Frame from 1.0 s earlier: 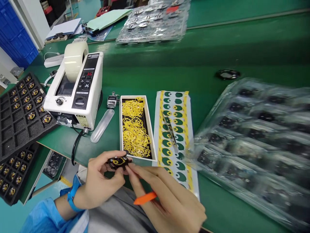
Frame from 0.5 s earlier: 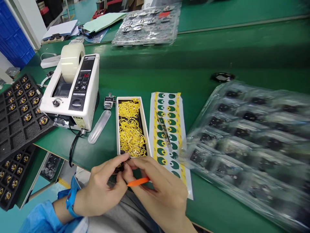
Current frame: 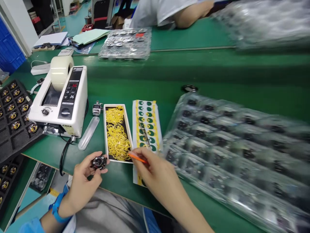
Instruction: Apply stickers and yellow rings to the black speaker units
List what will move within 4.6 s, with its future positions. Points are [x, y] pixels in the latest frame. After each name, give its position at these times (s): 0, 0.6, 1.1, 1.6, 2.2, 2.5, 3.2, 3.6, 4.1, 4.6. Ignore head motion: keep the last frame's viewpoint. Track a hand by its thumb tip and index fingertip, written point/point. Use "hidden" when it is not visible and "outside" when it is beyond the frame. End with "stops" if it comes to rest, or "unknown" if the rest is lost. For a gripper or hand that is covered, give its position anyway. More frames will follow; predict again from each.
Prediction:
orange plastic pry stick: [139, 159] [288, 159] [260, 161] [137, 176] [140, 172] [138, 170] [132, 173] [126, 166] [144, 210] [130, 188]
round black speaker unit: [99, 162] [91, 155] [106, 167] [103, 156] [111, 169] [111, 168] [109, 167] [106, 167] [105, 168] [107, 173]
small round insert component: hidden hidden [225, 154] [114, 166] [114, 170] [112, 170] [110, 170] [107, 167] hidden hidden
left hand: [101, 168]/[102, 154] [96, 157]/[91, 147] [111, 172]/[112, 162] [117, 167]/[113, 171] [111, 175]/[113, 153] [110, 177]/[114, 153] [111, 169]/[113, 158] [108, 166]/[109, 160] [110, 166]/[103, 166] [111, 172]/[115, 161]
right hand: [132, 154]/[132, 162] [274, 154]/[248, 150] [229, 151]/[220, 160] [119, 171]/[113, 171] [118, 166]/[118, 175] [115, 165]/[117, 173] [114, 165]/[112, 169] [113, 162]/[111, 164] [116, 183]/[104, 185] [114, 171]/[109, 171]

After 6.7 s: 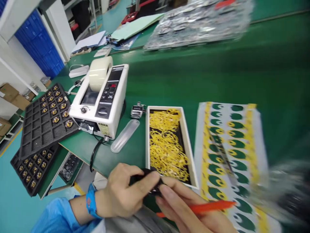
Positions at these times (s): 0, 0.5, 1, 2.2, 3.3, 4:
orange plastic pry stick: [199, 209] [203, 204] [207, 199] [205, 199] [214, 199] [233, 211]
round black speaker unit: [149, 182] [160, 185] [171, 187] [175, 192] [174, 188] [178, 184]
piece of clear tape: [86, 128] [84, 130] [134, 169] [168, 194] [163, 190] [160, 183]
left hand: [142, 186]/[164, 177] [82, 126]/[86, 135] [129, 161]/[122, 172] [167, 186]/[150, 197] [150, 175]/[143, 180] [177, 201]/[174, 205]

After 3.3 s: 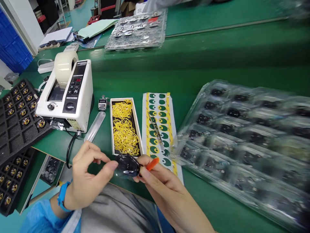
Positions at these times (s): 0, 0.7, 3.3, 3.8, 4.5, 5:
orange plastic pry stick: [151, 165] [159, 171] hidden hidden [131, 178] [149, 170]
round black speaker unit: [128, 165] [134, 161] [193, 75] stops
round black speaker unit: [26, 121] [26, 121] [93, 152] [96, 155] [104, 155] [100, 159]
left hand: [112, 159]/[108, 165] [130, 175]/[130, 178] [88, 148]/[95, 144] [92, 151]/[99, 144] [102, 159]/[103, 144] [108, 158]/[106, 151]

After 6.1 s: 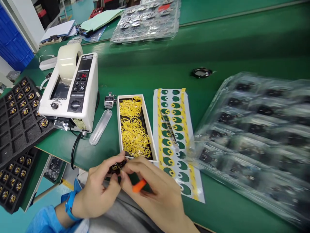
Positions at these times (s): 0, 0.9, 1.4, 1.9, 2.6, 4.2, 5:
orange plastic pry stick: [139, 186] hidden outside [161, 198] [168, 182] [147, 172] [160, 216]
round black speaker unit: [118, 166] [95, 150] [99, 153] [130, 159] [116, 166] [120, 165] [117, 169]
small round insert component: hidden hidden outside [145, 176] [132, 161] [121, 167] hidden
left hand: [116, 174]/[126, 156] [97, 150]/[95, 141] [101, 153]/[99, 143] [148, 179]/[147, 179] [119, 176]/[117, 150] [124, 162]/[121, 155] [129, 168]/[111, 167]
right hand: [124, 169]/[123, 176] outside outside [166, 184]/[145, 180] [137, 166]/[134, 174] [130, 161]/[131, 166] [133, 190]/[114, 187]

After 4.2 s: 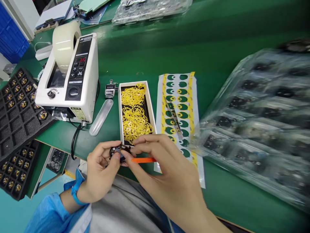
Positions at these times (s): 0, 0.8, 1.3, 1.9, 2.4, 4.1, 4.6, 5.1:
orange plastic pry stick: [148, 160] [160, 201] [153, 183] [152, 183] [180, 195] hidden hidden [174, 166]
round black speaker unit: [120, 153] [117, 158] [119, 163] [119, 162] [113, 165] hidden hidden [136, 162]
piece of clear tape: hidden hidden hidden hidden hidden [64, 120] [61, 117] [111, 158]
left hand: [124, 151]/[121, 144] [129, 156]/[111, 156] [122, 161]/[126, 152] [119, 162]/[126, 153] [123, 162]/[113, 160] [102, 157]/[97, 138] [60, 118]/[61, 128] [105, 155]/[99, 168]
right hand: [130, 150]/[131, 155] [133, 177]/[114, 175] [130, 162]/[122, 162] [128, 160]/[122, 162] [140, 165]/[133, 160] unknown

